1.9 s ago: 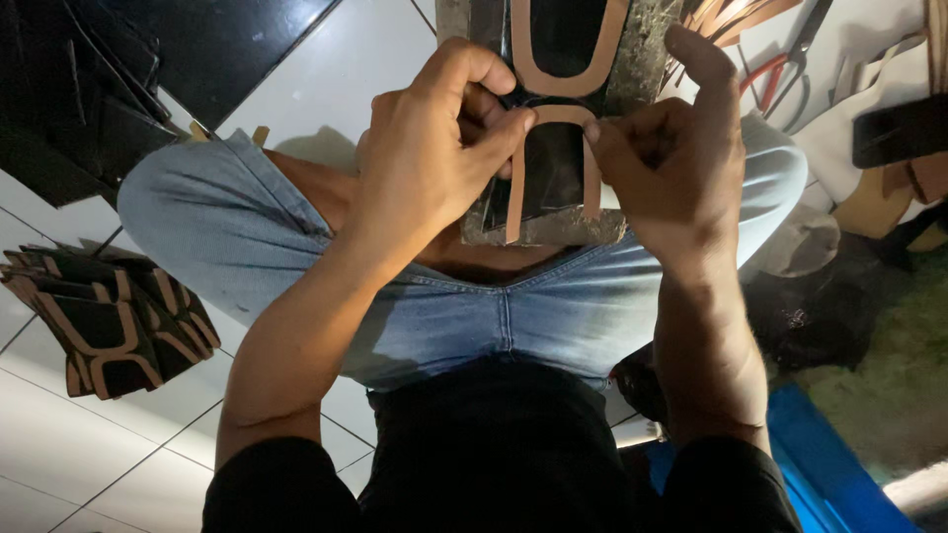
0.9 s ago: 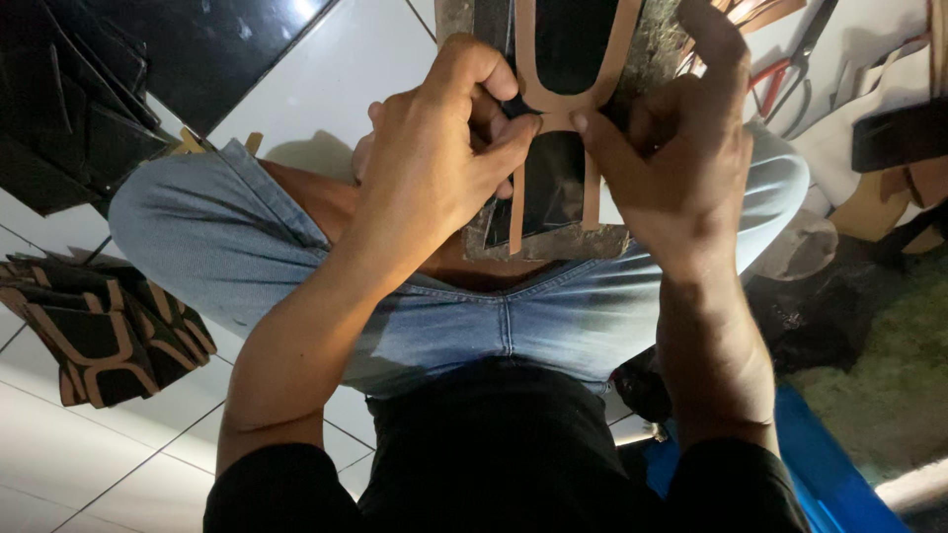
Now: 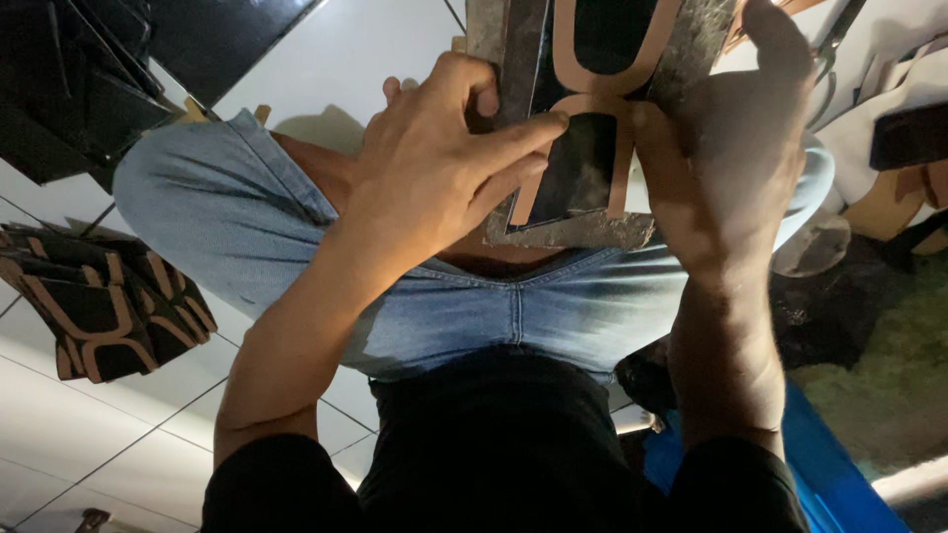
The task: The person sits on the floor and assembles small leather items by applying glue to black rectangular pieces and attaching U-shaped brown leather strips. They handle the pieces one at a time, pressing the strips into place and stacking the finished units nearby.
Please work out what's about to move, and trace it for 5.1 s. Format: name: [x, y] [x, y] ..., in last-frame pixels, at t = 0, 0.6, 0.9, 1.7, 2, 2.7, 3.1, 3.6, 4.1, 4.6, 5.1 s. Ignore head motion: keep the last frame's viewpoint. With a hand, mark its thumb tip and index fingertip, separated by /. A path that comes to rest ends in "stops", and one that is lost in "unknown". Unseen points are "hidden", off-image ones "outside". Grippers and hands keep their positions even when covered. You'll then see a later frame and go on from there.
black leather panel with brown trim: [592, 96] [592, 96] [592, 96] [592, 96] [592, 96] [592, 96] [592, 96] [592, 96] [616, 46] [539, 137] [459, 208]
short brown U-shaped leather strip: [581, 139] [592, 144] [614, 157] [640, 171] [640, 175] [638, 174] [606, 147] [606, 147] [603, 116] [528, 201] [460, 285]
left hand: [547, 170]/[558, 128] [555, 170]/[566, 122] [571, 174]/[602, 148] [574, 168]/[597, 146] [592, 175]/[597, 151] [581, 166]/[595, 148] [545, 170]/[567, 136] [552, 180]/[550, 123] [554, 158]/[516, 85] [481, 159]/[480, 128] [443, 235]/[446, 179]
right hand: [653, 136]/[740, 57] [547, 231]/[554, 205] [640, 217]/[730, 185] [611, 228]/[687, 228] [610, 227]/[671, 230] [615, 229]/[696, 219] [620, 185]/[706, 142] [626, 150]/[725, 95] [627, 160]/[748, 103] [606, 252]/[654, 191] [658, 309]/[682, 246]

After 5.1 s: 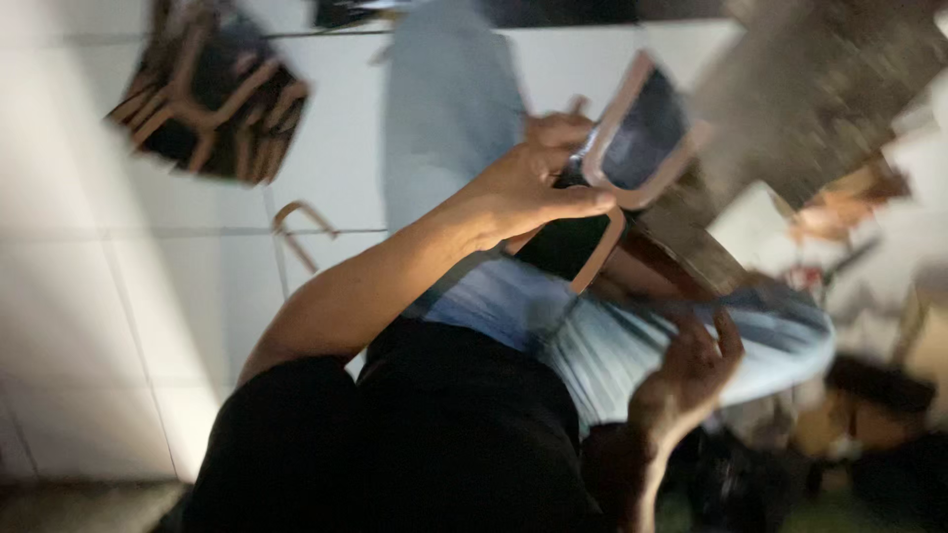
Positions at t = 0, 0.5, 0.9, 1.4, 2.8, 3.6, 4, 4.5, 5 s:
black leather panel with brown trim: [610, 192] [204, 126] hidden hidden [219, 114] stops
short brown U-shaped leather strip: [585, 237] hidden hidden hidden [203, 133] stops
short brown U-shaped leather strip: [302, 232] [302, 232] [308, 216] [349, 145] hidden [315, 137] stops
short brown U-shaped leather strip: hidden hidden hidden hidden [539, 5] [570, 9] stops
short brown U-shaped leather strip: hidden hidden hidden hidden hidden [539, 48] [539, 32] [609, 19] [572, 5]
left hand: [609, 192]/[600, 176] [229, 117]/[211, 93] [292, 214]/[287, 199] [357, 145]/[353, 138] outside [527, 49]/[511, 55] [531, 23]/[534, 22] outside outside
right hand: [681, 355]/[723, 317] [642, 291]/[662, 271] [634, 282]/[663, 262] [680, 313]/[717, 292] [592, 4]/outside outside [564, 33]/outside [634, 7]/outside outside

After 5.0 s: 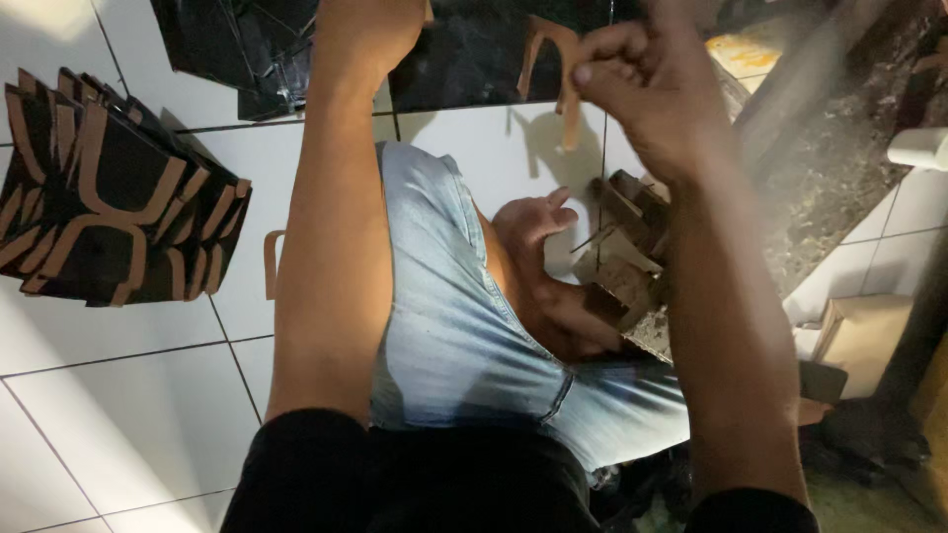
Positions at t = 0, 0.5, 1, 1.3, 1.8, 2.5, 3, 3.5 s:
short brown U-shaped leather strip: [274, 259] [274, 259] [274, 259] [274, 259] [274, 259] [272, 251] [271, 247] [271, 220]
short brown U-shaped leather strip: [557, 71] [495, 29] stops
short brown U-shaped leather strip: [425, 12] [463, 26] [515, 45] [567, 34] [548, 56] [476, 115] [445, 73] [445, 73]
left hand: outside/[414, 13] outside/[408, 1] outside/[524, 19] [546, 37]/[565, 21] [543, 65]/[535, 57] [325, 113]/[320, 101] [275, 274]/[260, 255] [273, 206]/[246, 189]
right hand: [581, 78]/outside [570, 51]/outside [570, 26]/[575, 28] [592, 14]/outside [565, 55]/[578, 17] [517, 84]/[515, 35] [661, 153]/[671, 127] [741, 307]/[784, 272]

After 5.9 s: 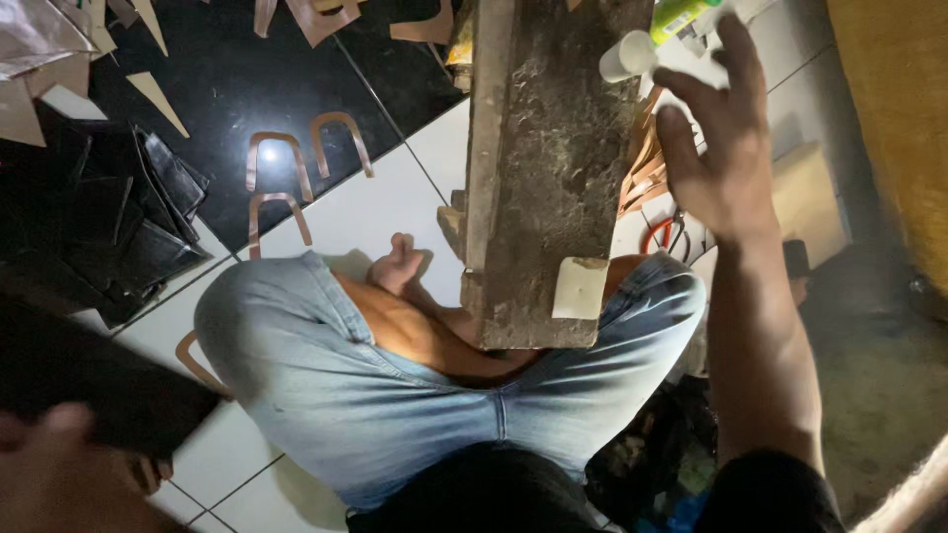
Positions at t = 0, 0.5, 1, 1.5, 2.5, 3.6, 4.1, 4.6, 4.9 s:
plain black leather panel with traced lines: [96, 378] [427, 295] [460, 270] [536, 325] [577, 399] [553, 369] [521, 338] [517, 339] [513, 333]
left hand: [55, 388]/outside [420, 301]/[426, 276] [458, 271]/[463, 236] [528, 345]/[532, 277] [573, 429]/[580, 371] [531, 386]/[542, 324] [494, 349]/[484, 280] [487, 339]/[486, 275] [480, 335]/[478, 274]
right hand: [674, 111]/[665, 81] [655, 60]/[644, 62] [751, 51]/[706, 43] [689, 304]/[633, 289] [664, 400]/[622, 361] [620, 413]/[595, 384] [598, 421]/[581, 392] [606, 452]/[585, 415] [598, 461]/[580, 424]

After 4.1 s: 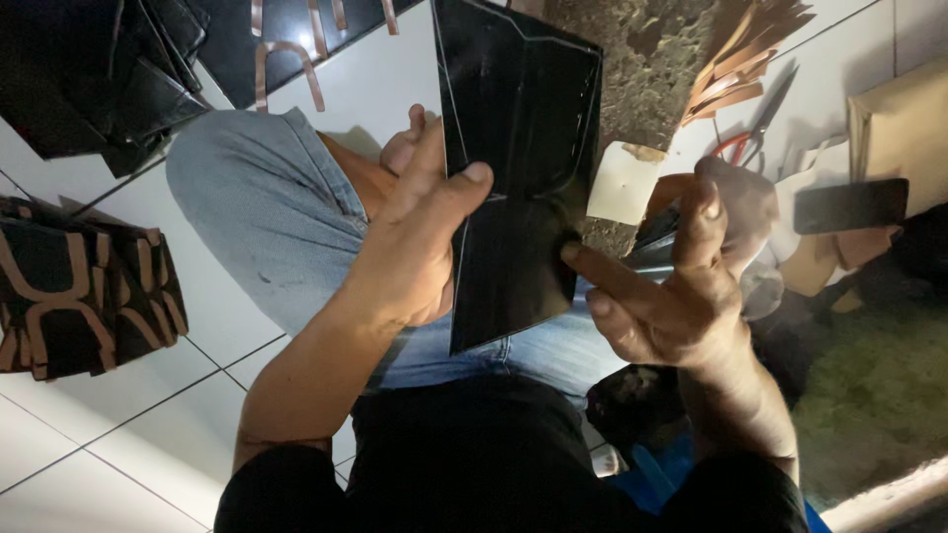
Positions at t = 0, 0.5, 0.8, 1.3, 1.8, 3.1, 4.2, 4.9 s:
plain black leather panel with traced lines: [517, 178] [506, 165] [502, 162] [492, 124] [514, 199] [517, 169] [542, 172] [549, 176]
left hand: [479, 175]/[489, 105] [467, 152]/[484, 82] [463, 151]/[476, 83] [379, 144]/[417, 68] [490, 248]/[503, 166] [501, 230]/[505, 117] [511, 253]/[519, 134] [517, 265]/[513, 131]
right hand: [588, 289]/[577, 257] [590, 329]/[578, 288] [580, 338]/[570, 298] [601, 219]/[706, 140] outside [745, 48]/[668, 39] [612, 237]/[591, 201] [613, 289]/[588, 243]

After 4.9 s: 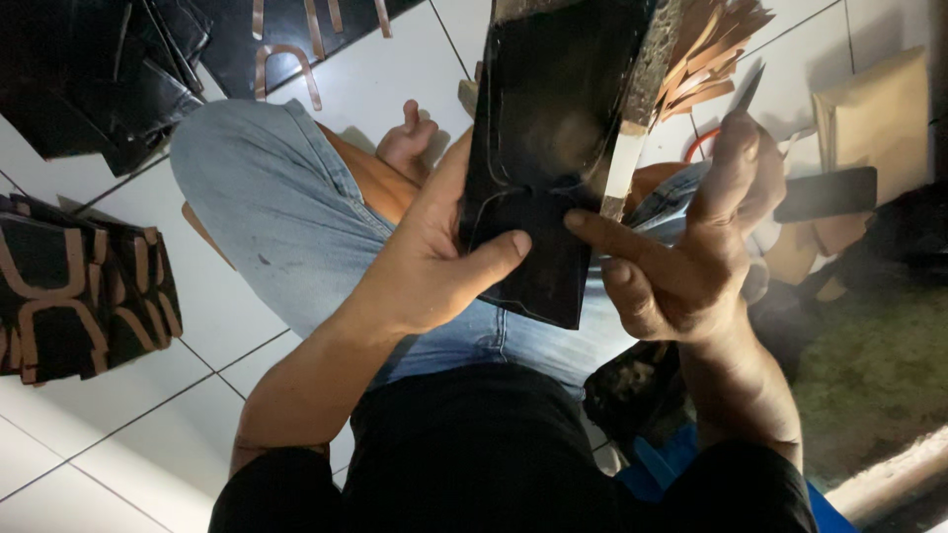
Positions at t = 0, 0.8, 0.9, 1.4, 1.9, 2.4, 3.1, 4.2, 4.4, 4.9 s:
plain black leather panel with traced lines: [548, 166] [518, 146] [514, 139] [570, 86] stops
long brown U-shaped leather strip: hidden hidden hidden hidden hidden hidden hidden [207, 87] [507, 157] [581, 139]
left hand: [527, 244]/[516, 118] [528, 213]/[486, 88] [526, 207]/[482, 80] [567, 137]/[507, 24] [82, 144]/[89, 134] [202, 113]/[184, 89] [190, 171]/[186, 165] [205, 163]/[194, 130] [469, 214]/[457, 143] [551, 151]/[551, 143]
right hand: [618, 263]/[591, 224] [600, 327]/[610, 306] [595, 321]/[610, 319] [664, 266]/[637, 236] [618, 182]/[641, 135] [621, 185]/[628, 153] [559, 142]/[576, 106] [523, 212]/[601, 124] [559, 242]/[664, 152] [633, 159]/[773, 67]

